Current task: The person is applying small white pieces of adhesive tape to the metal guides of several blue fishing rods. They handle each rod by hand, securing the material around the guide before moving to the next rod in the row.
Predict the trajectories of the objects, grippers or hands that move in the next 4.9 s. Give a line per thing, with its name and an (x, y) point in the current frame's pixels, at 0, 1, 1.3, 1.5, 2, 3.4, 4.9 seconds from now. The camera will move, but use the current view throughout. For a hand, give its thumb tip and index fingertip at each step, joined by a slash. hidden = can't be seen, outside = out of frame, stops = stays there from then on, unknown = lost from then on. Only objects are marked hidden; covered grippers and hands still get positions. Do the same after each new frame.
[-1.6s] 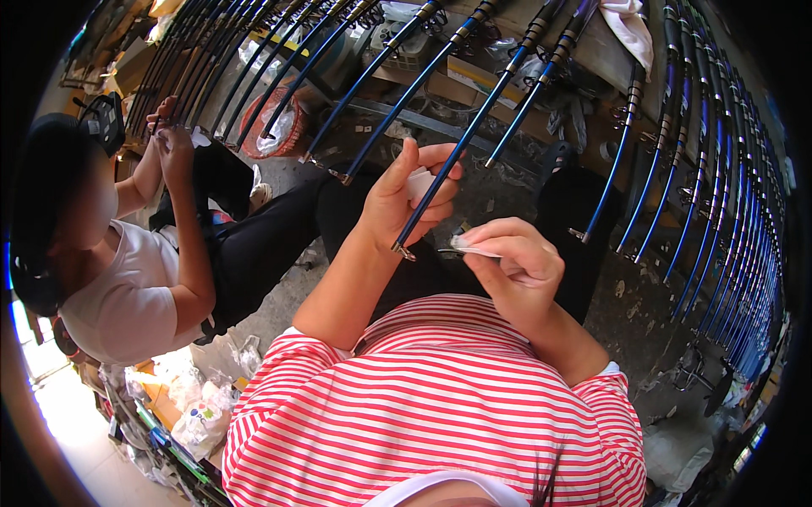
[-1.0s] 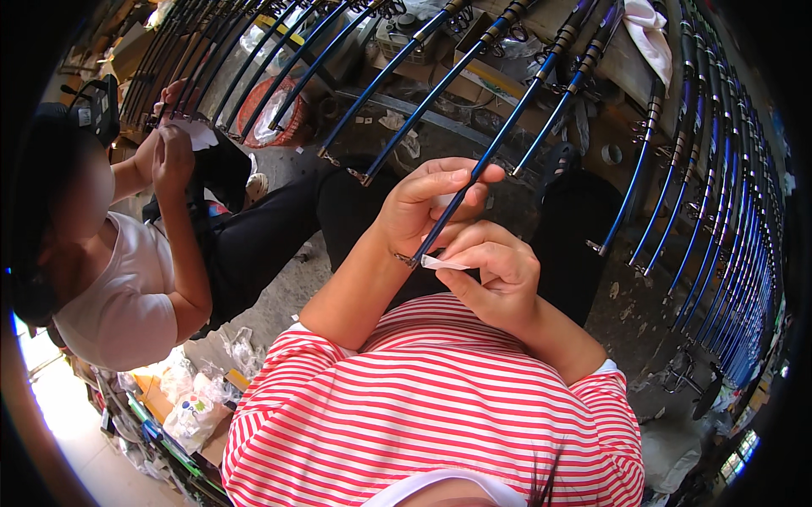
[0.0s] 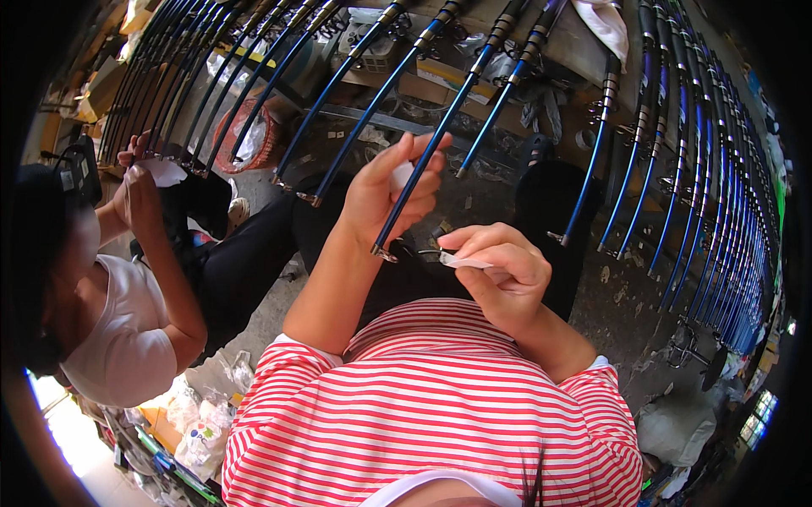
blue telescopic fishing rod: (458, 101) (465, 86) stops
blue telescopic fishing rod: (520, 68) (520, 99) (519, 101) (519, 101) (519, 100) (509, 99) (509, 99)
blue telescopic fishing rod: (605, 110) (605, 110) (605, 110) (605, 110) (605, 110) (608, 126) (610, 142)
small folded white piece: (462, 261) (460, 253) (457, 258) (456, 260) (456, 261) (570, 279) (539, 294)
small wad of white pieces: (402, 179) (452, 202) (451, 197) (451, 194) (450, 185) hidden (527, 220)
left hand: (407, 138)/(447, 136) (456, 178)/(494, 175) (454, 181)/(488, 180) (453, 183)/(483, 180) (458, 190)/(480, 186) (561, 183)/(577, 190) (539, 230)/(556, 230)
right hand: (454, 269)/(462, 265) (455, 263)/(463, 254) (452, 263)/(461, 257) (450, 267)/(458, 259) (451, 269)/(460, 262) (561, 282)/(574, 278) (533, 299)/(543, 293)

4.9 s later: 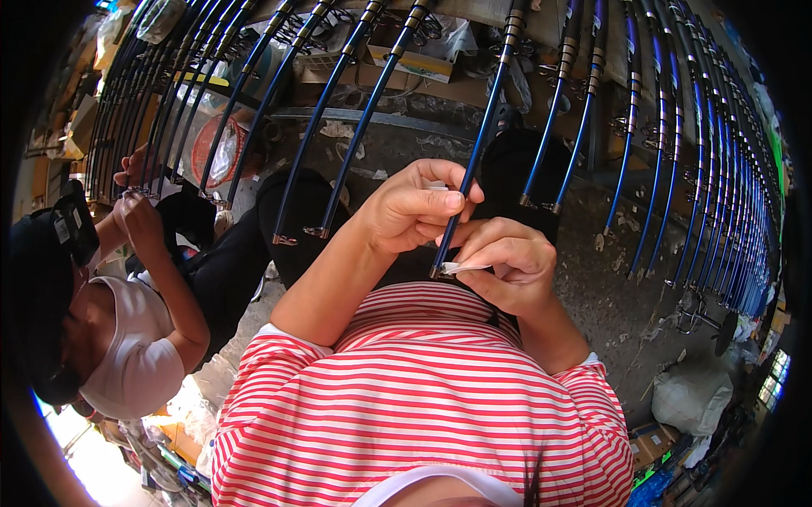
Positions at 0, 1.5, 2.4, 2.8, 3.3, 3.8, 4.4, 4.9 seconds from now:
blue telescopic fishing rod: (500, 79) (500, 53) stops
blue telescopic fishing rod: (562, 76) (569, 79) (568, 92) (568, 91) (568, 88) (556, 83) stops
small folded white piece: (461, 267) (558, 259) (506, 266) (503, 268) (501, 268) (527, 275) (558, 252) (536, 265)
small wad of white pieces: (436, 189) hidden (488, 192) (492, 190) (495, 193) (508, 190) (522, 186) (519, 196)
left hand: (451, 197)/(475, 194) (521, 143)/(544, 155) (495, 197)/(524, 197) (500, 203)/(516, 200) (509, 207)/(514, 211) (498, 160)/(513, 187) (532, 189)/(553, 194) (524, 203)/(548, 206)
right hand: (456, 273)/(464, 266) (547, 260)/(557, 257) (503, 272)/(513, 267) (500, 272)/(510, 267) (499, 273)/(508, 267) (524, 275)/(533, 272) (550, 253)/(560, 250) (532, 271)/(543, 266)

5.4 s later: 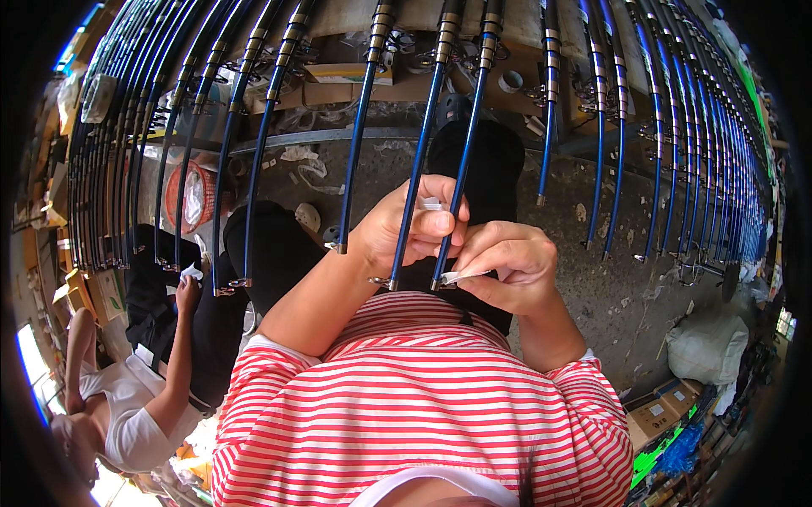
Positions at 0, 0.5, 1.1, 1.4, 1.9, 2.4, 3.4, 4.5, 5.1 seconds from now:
small folded white piece: (459, 275) (458, 274) (395, 234) (378, 223) hidden hidden hidden hidden hidden
small white square piece: hidden hidden hidden hidden hidden hidden (477, 246) (524, 261) (518, 248)
left hand: (442, 220)/(458, 213) (452, 221)/(459, 217) (437, 233)/(438, 245) (371, 231)/(377, 238) (198, 179)/(202, 185) (400, 214)/(404, 233) (471, 214)/(489, 221) (516, 269)/(519, 263) (485, 217)/(489, 209)
right hand: (458, 282)/(466, 275) (455, 279)/(465, 270) (459, 235)/(452, 228) (406, 230)/(395, 222) (416, 244)/(412, 238) (406, 255)/(415, 248) (486, 241)/(481, 236) (534, 272)/(534, 265) (523, 258)/(522, 255)

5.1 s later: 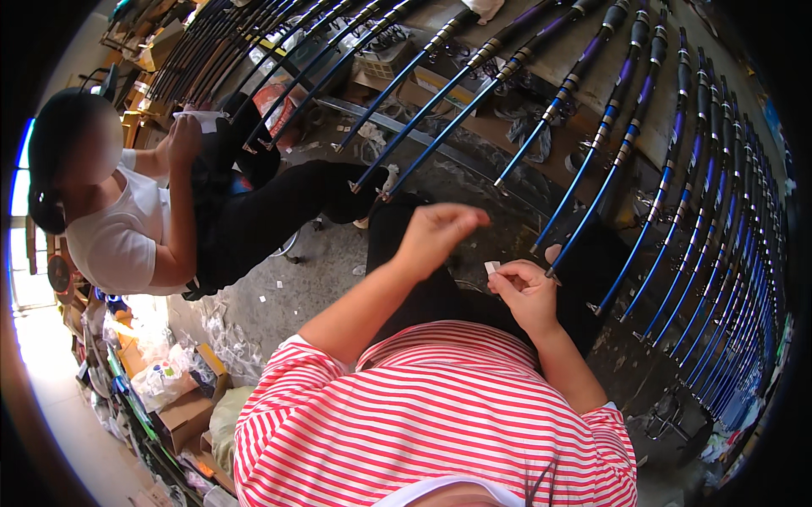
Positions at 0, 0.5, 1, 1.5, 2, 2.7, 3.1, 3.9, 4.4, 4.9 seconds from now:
blue telescopic fishing rod: (496, 81) (494, 83) (495, 90) (490, 91) (486, 91) (482, 91) (472, 94) (499, 90) stops
blue telescopic fishing rod: (560, 99) (560, 99) (560, 99) (560, 99) (560, 99) (560, 99) (560, 99) (559, 100) (550, 127) (548, 130)
small white square piece: (492, 267) (448, 256) (402, 249) (399, 251) (394, 254) (395, 255) (392, 256) (499, 259) (469, 270) (458, 282)
small wad of white pieces: hidden (434, 168) (412, 203) (411, 206) (409, 208) (409, 211) (405, 212) hidden hidden hidden
left hand: (472, 217)/(481, 217) (423, 131)/(460, 139) (422, 173)/(456, 175) (421, 178)/(458, 180) (419, 182)/(456, 183) (421, 181)/(456, 184) (419, 185)/(449, 187) (520, 125)/(547, 139) (473, 214)/(504, 213) (472, 220)/(499, 220)
right hand: (492, 279)/(493, 276) (450, 270)/(456, 266) (406, 259)/(412, 255) (403, 263)/(408, 257) (397, 265)/(402, 260) (397, 265)/(402, 261) (396, 266)/(400, 262) (501, 275)/(506, 273) (468, 285)/(479, 277) (459, 296)/(469, 289)

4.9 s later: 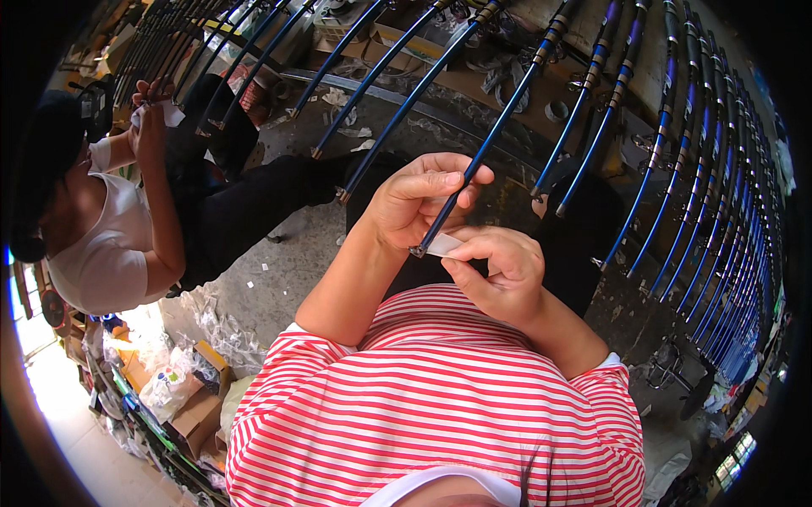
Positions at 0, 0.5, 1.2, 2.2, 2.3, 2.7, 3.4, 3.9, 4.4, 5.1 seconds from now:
blue telescopic fishing rod: (593, 76) (593, 76) (593, 76) (593, 76) (593, 76) (593, 76) (593, 76) (590, 78) (599, 96) (598, 96)
small white square piece: (444, 246) (443, 247) (446, 246) (449, 242) (449, 241) (491, 252) (513, 246) (527, 249) (515, 263) (493, 277)
small wad of white pieces: hidden (436, 175) (437, 174) (450, 172) (452, 172) hidden hidden (519, 154) (498, 210) hidden
left hand: (453, 175)/(484, 173) (453, 179)/(479, 176) (458, 185)/(478, 175) (481, 194)/(477, 176) (480, 186)/(482, 174) (461, 173)/(460, 184) (502, 248)/(505, 241) (536, 118)/(551, 132) (510, 180)/(540, 187) (501, 199)/(526, 198)
right hand: (447, 262)/(458, 253) (445, 262)/(454, 253) (449, 260)/(457, 252) (450, 259)/(459, 248) (450, 258)/(459, 246) (488, 252)/(500, 245) (513, 253)/(525, 251) (522, 260)/(535, 255) (515, 272)/(529, 267) (492, 280)/(505, 278)

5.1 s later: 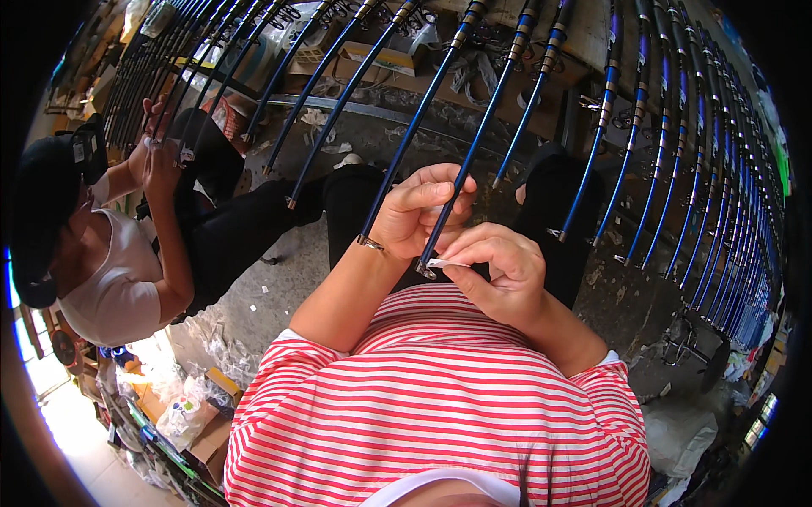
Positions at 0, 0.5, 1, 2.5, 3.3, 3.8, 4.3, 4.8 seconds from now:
blue telescopic fishing rod: (549, 61) (549, 61) (549, 61) (549, 61) (547, 75) stops
small white square piece: (444, 264) (442, 264) (441, 263) (437, 261) (509, 238) (478, 249) (476, 253) hidden
left hand: (442, 186)/(469, 181) (446, 189)/(468, 184) (444, 187)/(471, 184) (449, 191)/(465, 189) (484, 156)/(515, 162) (474, 179)/(509, 176) (479, 184)/(504, 183) (490, 191)/(495, 191)
right hand: (445, 267)/(455, 263) (445, 267)/(453, 262) (447, 269)/(456, 263) (444, 266)/(450, 260) (507, 245)/(518, 239) (482, 255)/(493, 248) (479, 257)/(489, 253) unknown

